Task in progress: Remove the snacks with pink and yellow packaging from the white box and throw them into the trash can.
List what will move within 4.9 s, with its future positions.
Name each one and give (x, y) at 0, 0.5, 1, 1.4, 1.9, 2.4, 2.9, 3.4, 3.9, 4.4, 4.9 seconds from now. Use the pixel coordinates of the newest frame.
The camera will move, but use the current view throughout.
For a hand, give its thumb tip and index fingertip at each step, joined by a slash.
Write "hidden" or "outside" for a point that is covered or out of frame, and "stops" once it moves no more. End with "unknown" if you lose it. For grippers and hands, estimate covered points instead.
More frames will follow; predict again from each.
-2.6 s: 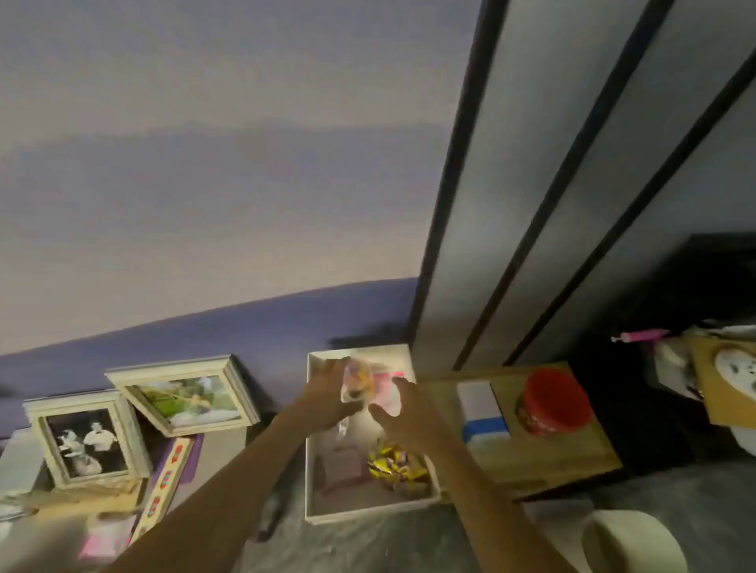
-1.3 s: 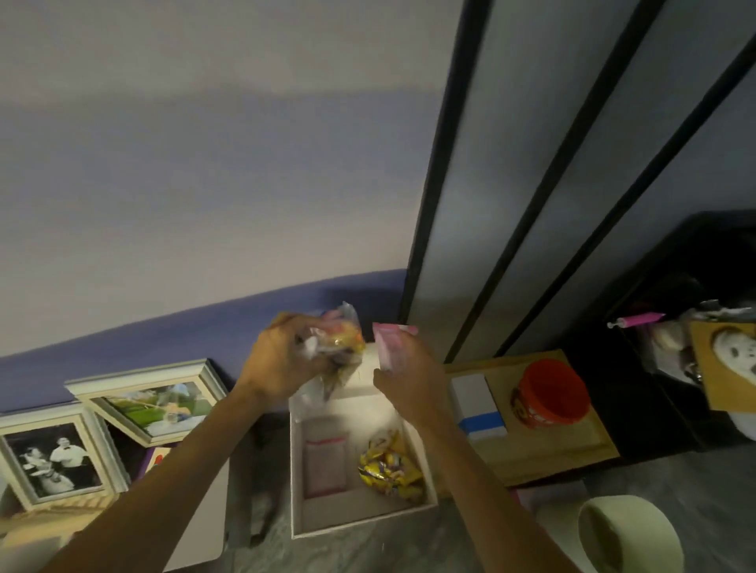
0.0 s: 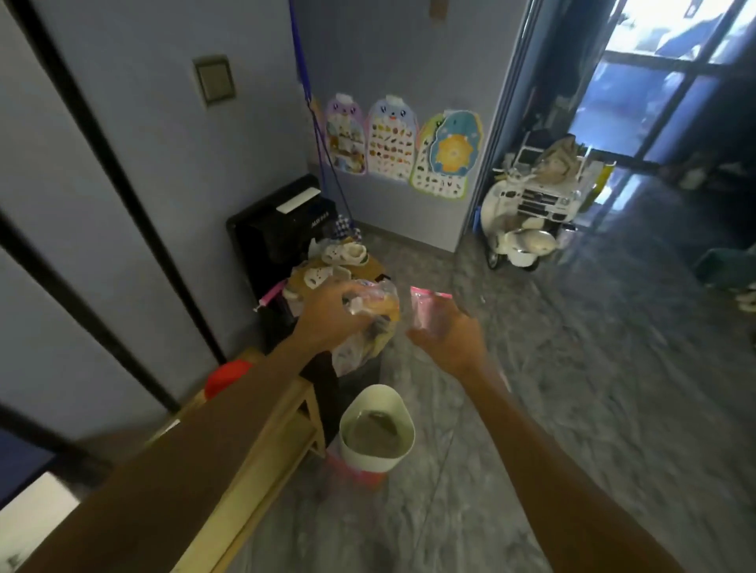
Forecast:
clear snack bag with yellow contents: (372, 307) (374, 379) (370, 420) (367, 420) hidden hidden hidden hidden hidden hidden hidden
pink snack packet: (428, 307) (403, 390) (387, 426) (379, 427) hidden hidden hidden hidden hidden hidden hidden
yellow snack wrapper: outside outside outside outside outside outside outside outside outside outside (33, 570)
left hand: (373, 317)/(365, 293) (376, 392)/(370, 372) (368, 428)/(369, 413) (373, 391)/(366, 374) (374, 216)/(359, 186) (277, 152)/(250, 115) outside outside outside outside outside
right hand: (405, 328)/(430, 297) (392, 405)/(402, 388) (375, 440)/(395, 418) (389, 398)/(411, 380) (417, 222)/(454, 194) (335, 144)/(366, 102) (66, 298)/(103, 221) outside outside/(51, 547) outside outside/(50, 566)

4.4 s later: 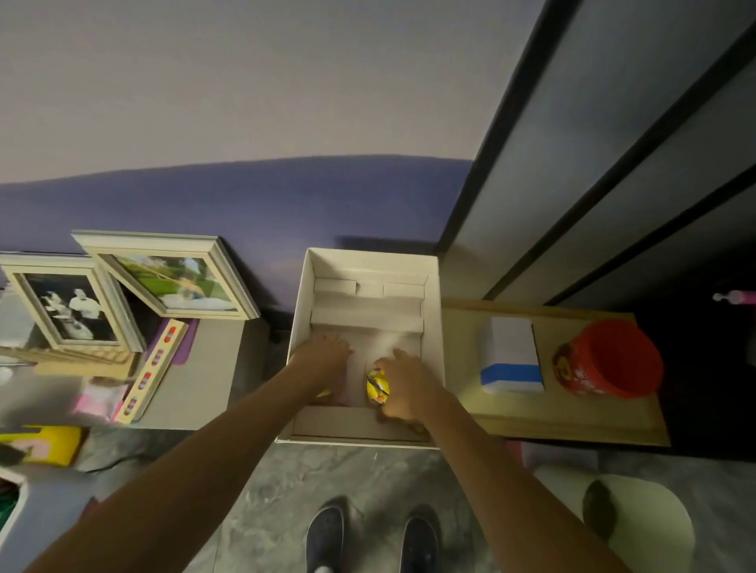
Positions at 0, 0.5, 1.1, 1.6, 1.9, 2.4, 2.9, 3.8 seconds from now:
pink snack packet: (337, 385) (336, 348) outside hidden hidden outside (626, 522) hidden
yellow snack wrapper: (378, 385) (389, 339) hidden hidden hidden outside (627, 538) hidden
left hand: (335, 388)/(345, 350) (340, 328)/(333, 305) outside unknown
right hand: (378, 417)/(376, 366) (384, 358)/(394, 345) outside unknown

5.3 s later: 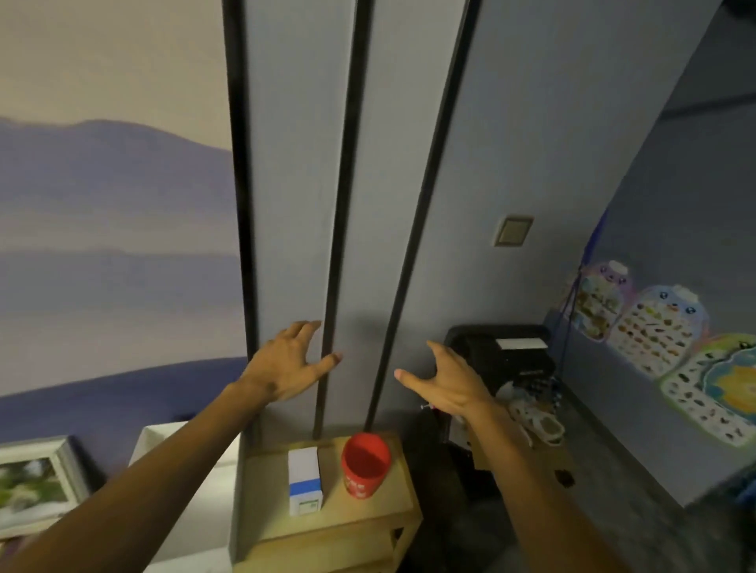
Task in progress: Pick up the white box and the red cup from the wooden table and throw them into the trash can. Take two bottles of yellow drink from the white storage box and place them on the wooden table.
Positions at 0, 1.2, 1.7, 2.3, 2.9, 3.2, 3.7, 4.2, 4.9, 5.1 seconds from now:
small white box with blue stripe: (305, 480) (307, 462) (349, 374) (539, 440) (507, 557) outside outside outside hidden hidden
red cup: (365, 464) (360, 449) (408, 383) (615, 483) outside outside outside outside hidden hidden
left hand: (341, 350)/(320, 318) (327, 484)/(303, 450) (355, 413)/(342, 361) (526, 480)/(516, 412) outside/(500, 535) outside outside (562, 510)/(553, 458) (618, 334)/(582, 272) (535, 313)/(508, 255)
right hand: (394, 371)/(431, 338) (344, 467)/(368, 420) (389, 396)/(422, 349) (579, 479)/(649, 446) outside outside outside (619, 550)/(681, 540) outside (661, 356)/(696, 314)

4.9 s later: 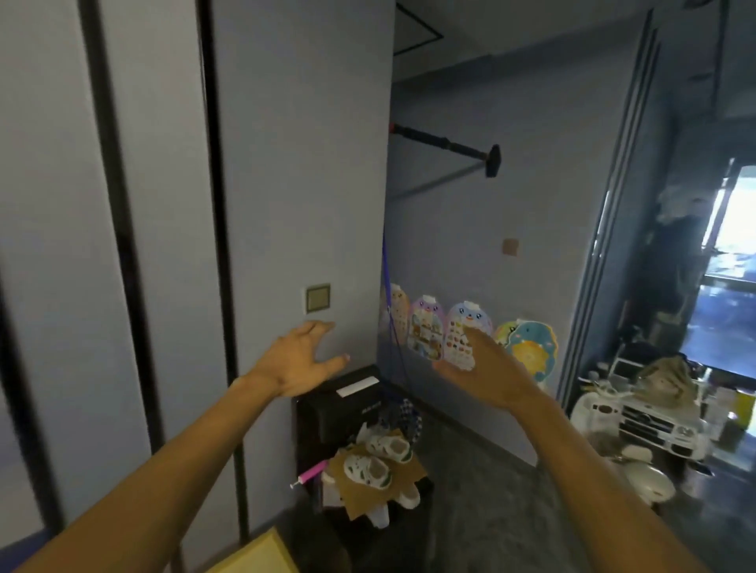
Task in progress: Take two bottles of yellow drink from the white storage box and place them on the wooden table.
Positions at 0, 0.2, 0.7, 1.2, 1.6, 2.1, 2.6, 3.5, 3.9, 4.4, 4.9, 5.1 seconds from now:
left hand: (348, 355)/(332, 320) (292, 360)/(277, 323) outside unknown
right hand: (432, 361)/(455, 332) (374, 360)/(396, 326) (80, 411)/(141, 346) outside unknown

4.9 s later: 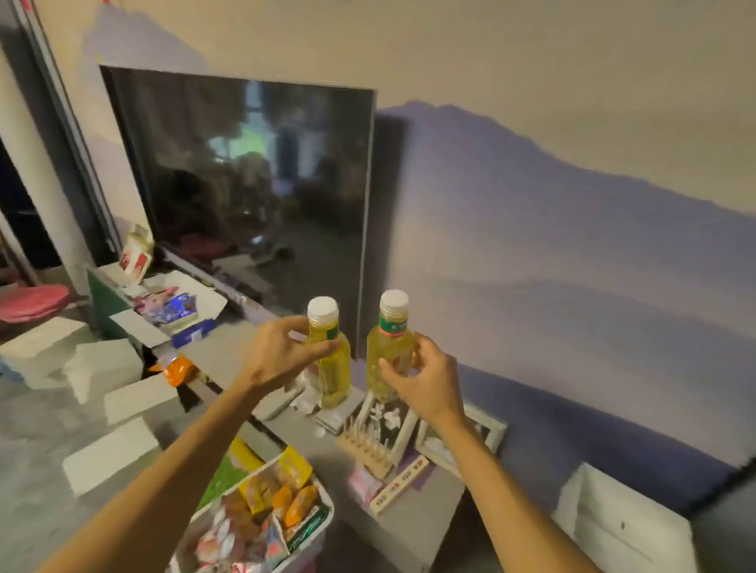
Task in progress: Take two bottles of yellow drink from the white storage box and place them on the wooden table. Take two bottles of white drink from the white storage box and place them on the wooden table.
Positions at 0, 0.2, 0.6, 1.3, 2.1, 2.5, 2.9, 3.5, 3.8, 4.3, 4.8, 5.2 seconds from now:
yellow drink bottle with white cap: (328, 354) (479, 383) outside outside outside outside stops
yellow drink bottle with white cap: (392, 346) (548, 391) outside outside outside outside stops
left hand: (340, 342)/(327, 340) (495, 369)/(472, 360) outside outside outside/(698, 562) outside/(718, 527) outside outside (708, 545)/(593, 443) (248, 552)/(184, 482) (126, 556)/(71, 533) (156, 558)/outside
right hand: (379, 362)/(397, 339) (530, 408)/(553, 385) outside outside outside outside outside outside (745, 531)/(713, 425) (317, 523)/(331, 435) (172, 523)/(191, 445) (152, 554)/(150, 514)

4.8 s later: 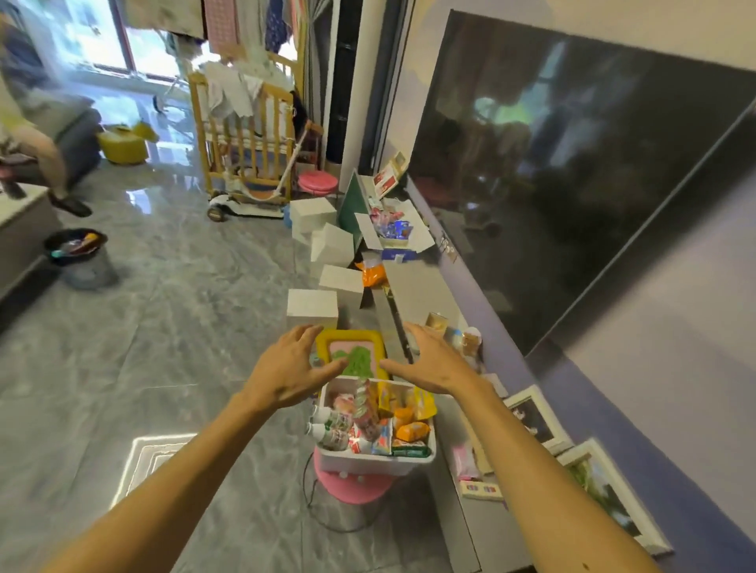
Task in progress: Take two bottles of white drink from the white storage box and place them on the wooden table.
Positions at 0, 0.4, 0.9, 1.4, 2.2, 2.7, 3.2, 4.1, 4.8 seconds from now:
white drink bottle with foil top: (327, 436) (327, 436) (323, 431) (316, 403) (420, 194) (681, 343) outside outside outside
white drink bottle with foil top: (332, 418) (332, 418) (327, 418) (329, 380) (472, 202) (754, 392) hidden outside outside
left hand: (349, 357)/(324, 323) (338, 377)/(298, 373) (336, 430)/(320, 429) (334, 407)/(320, 398) (433, 207)/(415, 190) (705, 369)/(675, 334) unknown
right hand: (377, 360)/(402, 322) (336, 373)/(339, 350) (331, 431)/(320, 405) (330, 396)/(326, 375) (453, 206)/(475, 189) (718, 387)/outside unknown

